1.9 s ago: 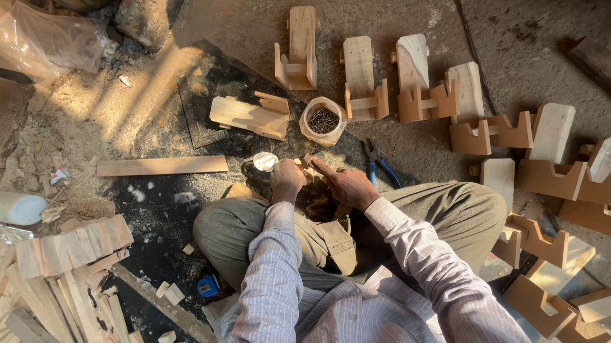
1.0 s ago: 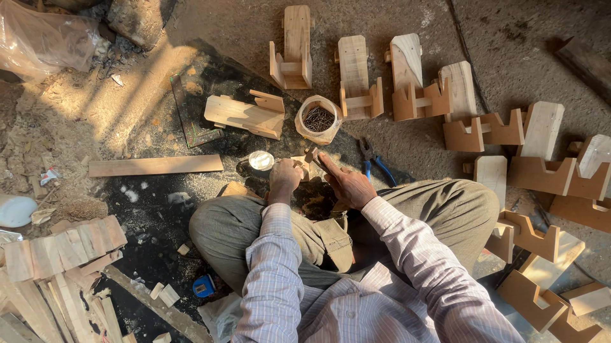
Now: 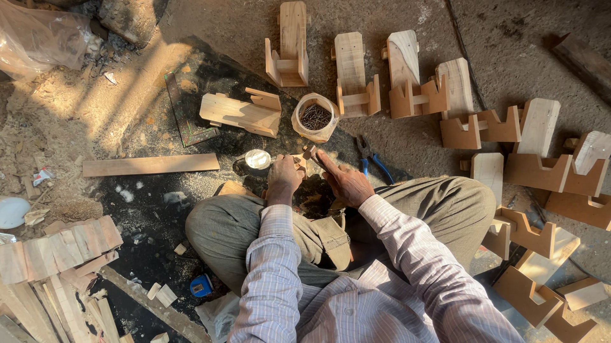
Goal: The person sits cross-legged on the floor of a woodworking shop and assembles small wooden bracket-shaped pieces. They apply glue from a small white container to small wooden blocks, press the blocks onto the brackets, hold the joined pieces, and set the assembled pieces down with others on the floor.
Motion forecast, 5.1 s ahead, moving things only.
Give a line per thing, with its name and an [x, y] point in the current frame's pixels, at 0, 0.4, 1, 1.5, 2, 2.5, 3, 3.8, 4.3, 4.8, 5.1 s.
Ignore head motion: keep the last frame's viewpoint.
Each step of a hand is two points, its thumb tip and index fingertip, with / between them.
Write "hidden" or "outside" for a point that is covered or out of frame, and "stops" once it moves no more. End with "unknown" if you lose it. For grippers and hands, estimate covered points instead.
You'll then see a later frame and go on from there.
left hand: [303, 172]/[290, 162] [297, 170]/[290, 166] [297, 170]/[293, 164] [299, 168]/[283, 151] [304, 169]/[296, 159] [300, 167]/[295, 157] [296, 166]/[289, 160] [297, 168]/[299, 164] [299, 167]/[294, 161] [296, 160]/[292, 153] [299, 171]/[292, 157]
right hand: [325, 176]/[322, 149] [321, 179]/[312, 155] [319, 178]/[310, 153] [323, 177]/[319, 152] [324, 174]/[322, 147] [325, 174]/[322, 148] [320, 173]/[317, 149] [320, 165]/[318, 140] [319, 173]/[312, 149] [326, 172]/[324, 145] [325, 173]/[324, 146]

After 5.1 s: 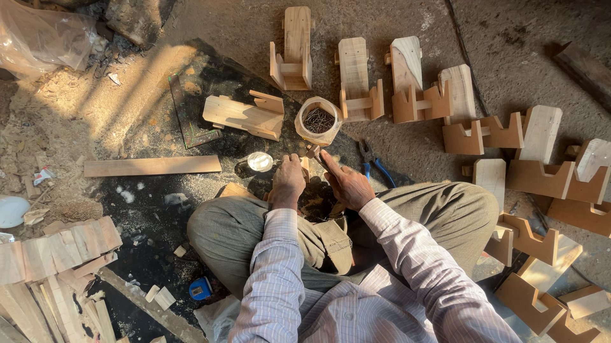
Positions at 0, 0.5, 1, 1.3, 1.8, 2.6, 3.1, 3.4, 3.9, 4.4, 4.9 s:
right hand: [327, 176]/[326, 150] [326, 178]/[324, 152] [325, 180]/[323, 154] [324, 180]/[321, 154] [320, 183]/[314, 158] [327, 179]/[324, 152] [326, 179]/[325, 153] [326, 179]/[323, 153] [325, 180]/[320, 156] [327, 185]/[316, 159] [323, 177]/[323, 150]

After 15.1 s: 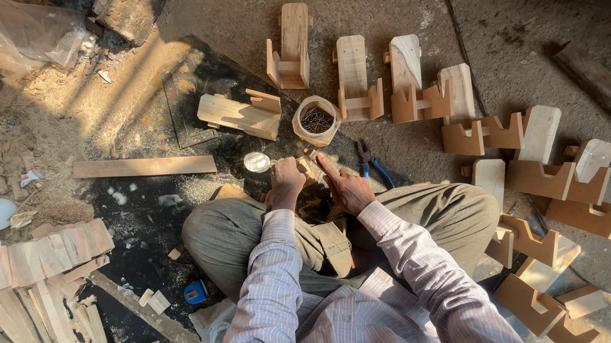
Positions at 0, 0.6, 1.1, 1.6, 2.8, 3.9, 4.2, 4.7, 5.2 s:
small hammer with wooden handle: [322, 168] [323, 166] [326, 168] [336, 167] [351, 167] stops
left hand: [302, 174]/[295, 166] [309, 174]/[299, 167] [305, 171]/[297, 160] [297, 165]/[300, 160] [293, 168]/[292, 160] [303, 189]/[281, 167] [301, 189]/[283, 165] [300, 184]/[293, 161] [296, 179]/[302, 165]
right hand: [325, 179]/[322, 154] [329, 180]/[325, 155] [329, 180]/[329, 151] [333, 176]/[353, 139] [343, 174]/[347, 145] [315, 189]/[300, 176] [316, 192]/[303, 175] [311, 189]/[308, 156] [312, 186]/[310, 162]

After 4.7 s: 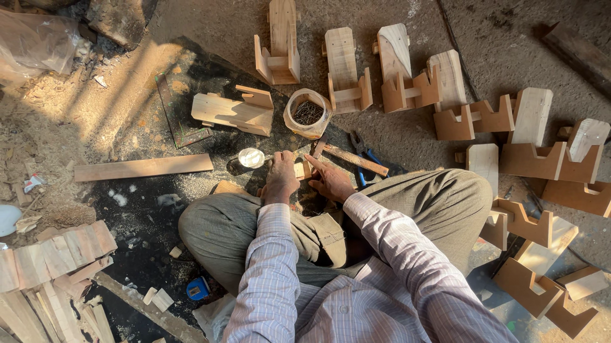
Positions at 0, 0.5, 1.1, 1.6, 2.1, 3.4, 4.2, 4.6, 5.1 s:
left hand: [297, 179]/[290, 156] [294, 174]/[298, 160] [294, 176]/[296, 155] [292, 177]/[297, 160] [295, 178]/[297, 160] [289, 171]/[285, 156] [299, 173]/[299, 161] [299, 174]/[298, 166] [299, 174]/[298, 169]

